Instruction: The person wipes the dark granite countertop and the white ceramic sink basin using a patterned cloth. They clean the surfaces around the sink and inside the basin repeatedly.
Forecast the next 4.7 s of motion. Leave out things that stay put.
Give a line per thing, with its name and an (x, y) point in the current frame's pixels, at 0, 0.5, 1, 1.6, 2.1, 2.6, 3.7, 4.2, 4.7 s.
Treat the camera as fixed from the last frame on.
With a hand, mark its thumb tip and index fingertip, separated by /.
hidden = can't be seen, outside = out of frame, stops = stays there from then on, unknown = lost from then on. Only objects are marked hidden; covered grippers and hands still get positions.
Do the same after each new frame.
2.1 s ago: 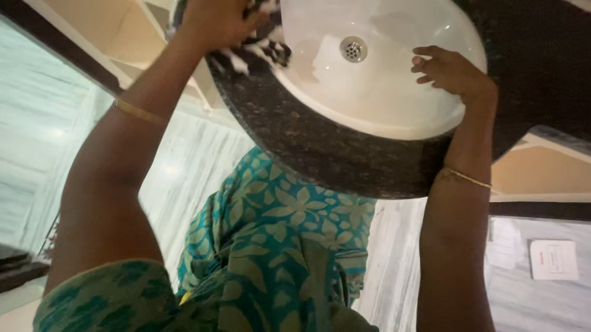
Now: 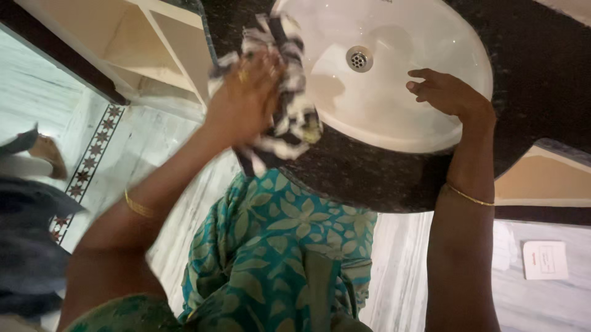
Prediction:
black and white patterned cloth: (272, 92) outside (253, 30) (274, 65) (264, 30) outside hidden outside (293, 109)
left hand: (276, 92)/(278, 64) outside (265, 28)/(260, 3) (290, 70)/(279, 29) unknown
right hand: (409, 86)/(415, 75) (410, 87)/(416, 75) (409, 85)/(415, 76) (408, 87)/(414, 79) (412, 85)/(414, 76) (414, 86)/(417, 77) (412, 90)/(416, 79) (413, 83)/(417, 75) (428, 76)/(432, 48)

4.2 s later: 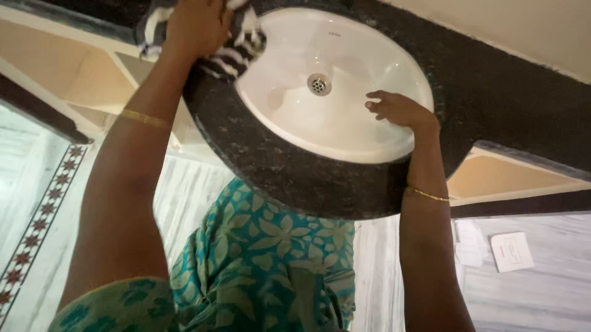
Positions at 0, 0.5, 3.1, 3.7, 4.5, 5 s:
black and white patterned cloth: (214, 39) (260, 145) (244, 91) (344, 191) (450, 179) (466, 99)
left hand: (231, 21)/outside (266, 155)/(263, 123) (267, 75)/(257, 60) (371, 207)/(367, 144) (328, 158)/(317, 108) (328, 155)/(320, 113)
right hand: (367, 106)/(370, 97) (374, 101)/(373, 78) (379, 183)/(387, 170) (378, 182)/(400, 153) (449, 180)/(462, 158) (469, 80)/(489, 59)

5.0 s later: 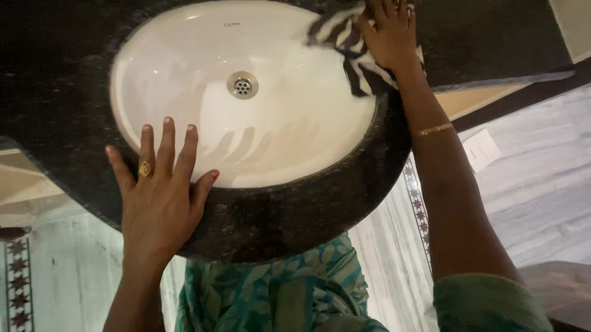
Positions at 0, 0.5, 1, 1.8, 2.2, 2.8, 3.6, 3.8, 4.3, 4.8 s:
black and white patterned cloth: (365, 46) (361, 68) (314, 182) (70, 101) (118, 27) (327, 31) (307, 197) (258, 193) (215, 206) (330, 164)
left hand: (216, 173)/(188, 129) (203, 161)/(184, 123) (178, 149)/(153, 107) outside (129, 149)/(71, 103) (159, 144)/(107, 103) (235, 215)/(222, 163) (283, 277)/(272, 209) (242, 284)/(200, 201) (342, 206)/(334, 147)
right hand: (359, 26)/outside (360, 74)/(360, 42) (314, 194)/(316, 157) (71, 118)/(35, 86) (117, 7)/outside (321, 31)/outside (304, 215)/(302, 177) (241, 258)/(233, 205) (205, 264)/(197, 210) (345, 181)/(344, 149)

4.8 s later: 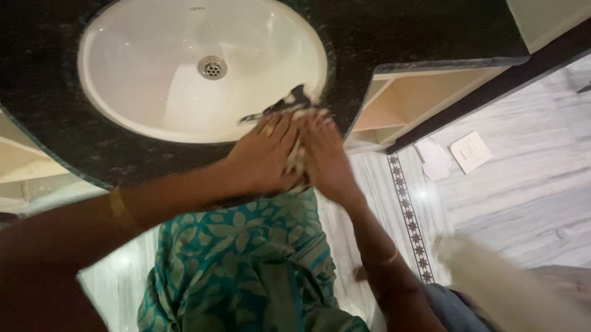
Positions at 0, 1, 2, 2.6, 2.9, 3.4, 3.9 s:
black and white patterned cloth: (291, 134) (374, 18) (365, 70) (324, 144) (241, 170) (95, 176) (16, 115)
left hand: (302, 173)/(295, 118) (379, 16)/outside (363, 76)/(363, 46) (324, 183)/(328, 139) (244, 207)/(245, 178) (104, 207)/(87, 181) (42, 149)/(5, 114)
right hand: (304, 150)/(304, 121) (383, 15)/outside (369, 60)/(370, 44) (326, 167)/(335, 134) (266, 205)/(256, 164) (133, 227)/(107, 174) (55, 158)/(22, 109)

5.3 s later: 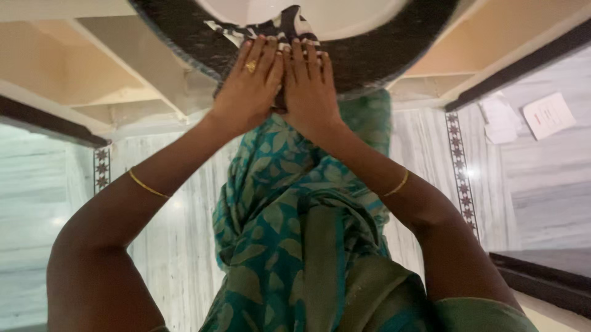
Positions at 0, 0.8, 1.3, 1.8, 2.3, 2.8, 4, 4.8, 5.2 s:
black and white patterned cloth: (275, 53) (443, 2) outside (444, 11) (346, 67) (243, 80) (142, 16) (246, 73) (311, 82)
left hand: (275, 104)/(279, 50) (448, 58)/outside (465, 22)/outside (449, 63)/outside (347, 118)/(347, 54) (247, 132)/(240, 62) (127, 43)/outside (244, 121)/(248, 53) (308, 136)/(318, 67)
right hand: (276, 102)/(286, 48) (440, 47)/outside (460, 11)/outside (449, 57)/outside (354, 109)/(354, 50) (259, 133)/(253, 67) (124, 40)/outside (245, 126)/(256, 58) (315, 134)/(326, 68)

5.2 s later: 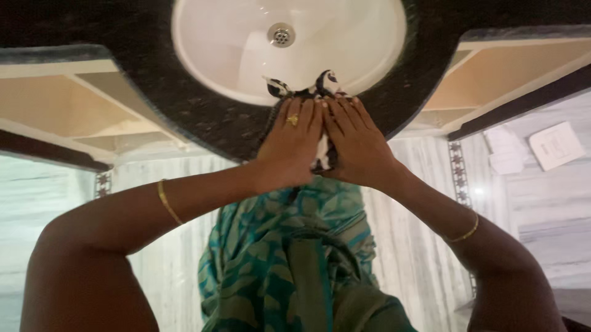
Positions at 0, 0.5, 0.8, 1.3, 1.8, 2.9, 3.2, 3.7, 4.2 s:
black and white patterned cloth: (309, 120) (414, 84) (433, 51) (351, 112) (212, 128) outside (173, 27) (226, 0) (326, 1)
left hand: (308, 172)/(316, 104) (409, 140)/(413, 74) (447, 107)/(446, 30) (286, 51)/(280, 6) (113, 3)/outside (93, 4)/outside (95, 5)/outside (98, 6)/outside (104, 12)/outside
right hand: (314, 171)/(324, 107) (414, 136)/(422, 67) (443, 104)/(455, 31) (370, 156)/(358, 87) (216, 143)/(201, 108) outside (188, 67)/(164, 26) (246, 32)/(232, 4) (331, 35)/outside

